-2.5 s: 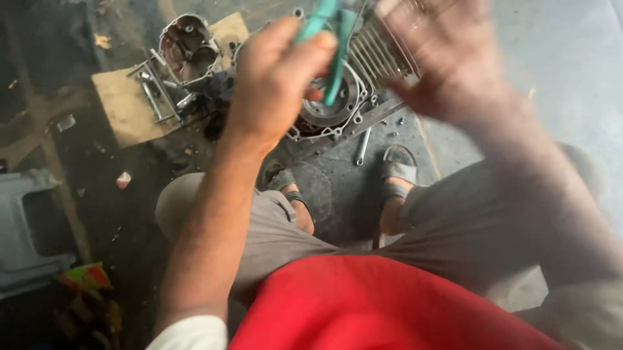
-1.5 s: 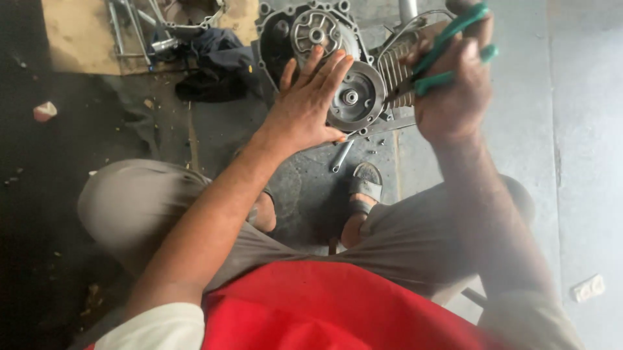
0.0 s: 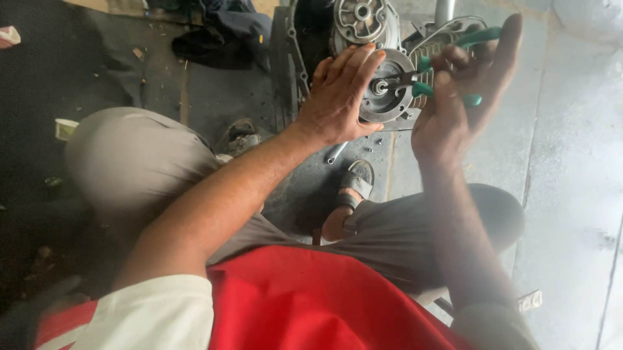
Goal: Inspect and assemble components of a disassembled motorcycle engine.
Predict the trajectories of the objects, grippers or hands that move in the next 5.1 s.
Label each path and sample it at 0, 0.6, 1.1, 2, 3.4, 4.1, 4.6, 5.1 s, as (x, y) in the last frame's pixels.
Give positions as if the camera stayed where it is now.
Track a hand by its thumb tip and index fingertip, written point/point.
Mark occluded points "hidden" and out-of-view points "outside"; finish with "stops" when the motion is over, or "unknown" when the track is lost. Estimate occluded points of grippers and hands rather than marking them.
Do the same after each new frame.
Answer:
green-handled pliers: (430, 76) (403, 84) (419, 73) (557, 89) (425, 167) stops
small steel nut: (380, 87) (380, 87) (378, 90) (341, 82) hidden hidden (365, 87) (366, 88)
left hand: (378, 132)/(378, 56) (378, 132)/(379, 55) (375, 135)/(383, 54) (375, 97)/(362, 80) (387, 84)/(380, 79) (385, 98)/(391, 79) (388, 99)/(378, 76) (380, 102)/(379, 75)
right hand: (438, 82)/(513, 29) (441, 85)/(454, 42) (446, 79)/(452, 28) (537, 83)/(551, 70) (425, 142)/(435, 150) (488, 69)/(499, 63) (445, 79)/(461, 55) (437, 82)/(451, 56)

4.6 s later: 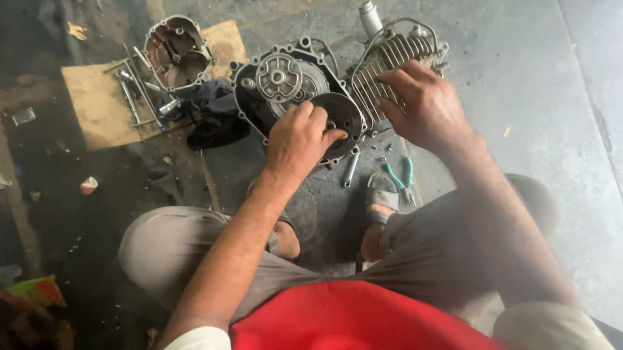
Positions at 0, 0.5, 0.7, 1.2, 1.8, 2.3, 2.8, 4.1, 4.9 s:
left hand: (342, 137)/(324, 123) (335, 143)/(323, 123) (335, 141)/(332, 118) (341, 134)/(322, 126) (339, 136)/(322, 128) (330, 137)/(325, 126) (325, 130)/(319, 107) (294, 114)/(281, 84) (299, 122)/(277, 79)
right hand: (381, 102)/(383, 78) (374, 109)/(374, 83) (375, 107)/(369, 95) (380, 136)/(357, 136) (367, 163)/(342, 158) (368, 162)/(342, 160) (367, 174)/(330, 162) (380, 114)/(350, 96) (354, 126)/(317, 104)

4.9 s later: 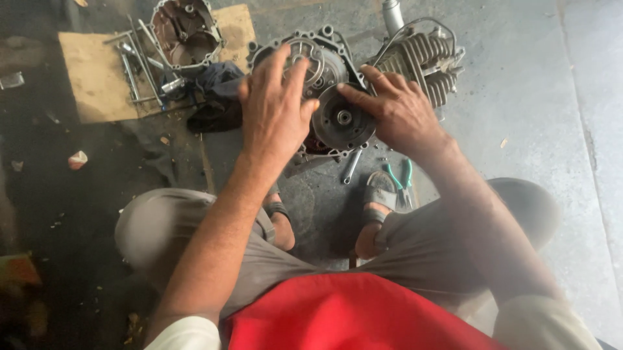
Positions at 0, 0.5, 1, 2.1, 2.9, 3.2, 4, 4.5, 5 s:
left hand: (318, 108)/(302, 61) (324, 116)/(297, 49) (325, 118)/(304, 82) (349, 126)/(354, 116) (351, 122)/(352, 108) (348, 127)/(353, 107) (348, 124)/(358, 108) (352, 124)/(357, 113) (350, 136)/(351, 135)
right hand: (373, 117)/(339, 91) (379, 141)/(374, 137) (369, 117)/(372, 90) (388, 102)/(393, 87) (390, 102)/(396, 77) (389, 102)/(399, 77) (383, 103)/(394, 76) (382, 104)/(391, 79) (384, 104)/(392, 83)

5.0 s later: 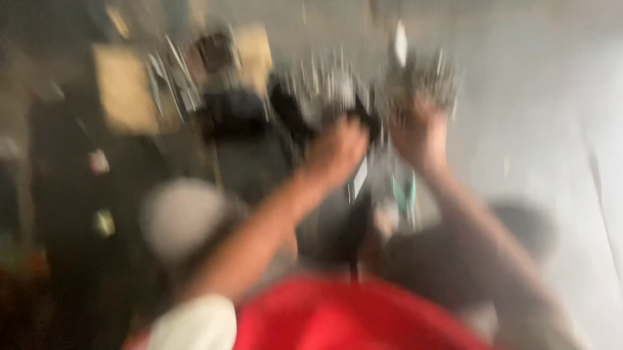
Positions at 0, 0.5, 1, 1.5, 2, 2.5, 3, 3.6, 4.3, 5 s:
round metal rotor with hub: (356, 128) (350, 125) (357, 122) (532, 127) (382, 115) (429, 95) (429, 84) (395, 107) (389, 113) (382, 110)
left hand: (355, 140)/(355, 139) (320, 108)/(323, 99) (338, 132)/(336, 144) (524, 107)/(476, 132) (378, 112)/(370, 119) (395, 94)/(392, 123) (362, 78)/(355, 107) (372, 108)/(367, 116) (366, 120)/(351, 137) (358, 108)/(346, 111)
right hand: (387, 112)/(396, 92) (386, 119)/(386, 104) (367, 131)/(362, 121) (495, 112)/(489, 97) (398, 105)/(393, 95) (451, 80)/(439, 62) (452, 78)/(436, 65) (418, 93)/(411, 78) (408, 99)/(399, 72) (421, 88)/(427, 68)

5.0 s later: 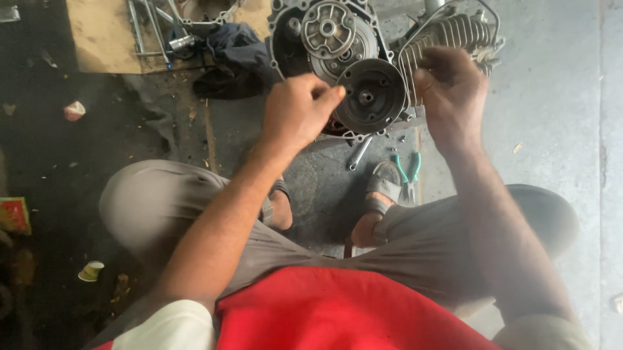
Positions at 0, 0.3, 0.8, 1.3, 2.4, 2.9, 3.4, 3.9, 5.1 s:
round metal rotor with hub: (369, 96) (368, 97) (368, 96) (367, 96) (367, 96) (370, 97) (365, 97) (388, 103) (390, 130)
left hand: (343, 91)/(330, 94) (343, 96)/(332, 101) (343, 89)/(327, 100) (345, 99)/(328, 110) (336, 78)/(319, 114) (356, 94)/(338, 117) (345, 91)/(329, 119) (377, 128)/(358, 126) (364, 123)/(365, 109)
right hand: (415, 74)/(424, 52) (396, 90)/(396, 66) (411, 79)/(412, 57) (396, 94)/(397, 67) (412, 76)/(403, 65) (400, 89)/(392, 75) (395, 87)/(391, 76) (418, 106)/(415, 83) (387, 138)/(395, 113)

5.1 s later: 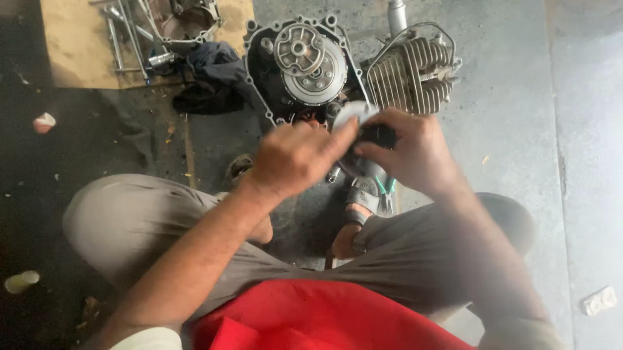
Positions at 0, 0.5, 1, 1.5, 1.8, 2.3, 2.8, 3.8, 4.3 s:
round metal rotor with hub: (364, 142) (335, 104) (334, 108) (336, 109) (333, 99) (335, 106) (341, 110) stops
left hand: (339, 136)/(340, 123) (316, 118)/(301, 129) (328, 123)/(325, 127) (323, 115)/(328, 119) (314, 105)/(318, 111) (321, 110)/(315, 119) (325, 109)/(315, 125) (311, 101)/(296, 126) (239, 72)/(289, 86)
right hand: (362, 150)/(368, 126) (337, 124)/(336, 106) (338, 125)/(340, 102) (338, 137)/(360, 90) (366, 107)/(363, 86) (363, 115)/(360, 98) (367, 117)/(364, 104) (393, 97)/(392, 82) (381, 102)/(386, 92)

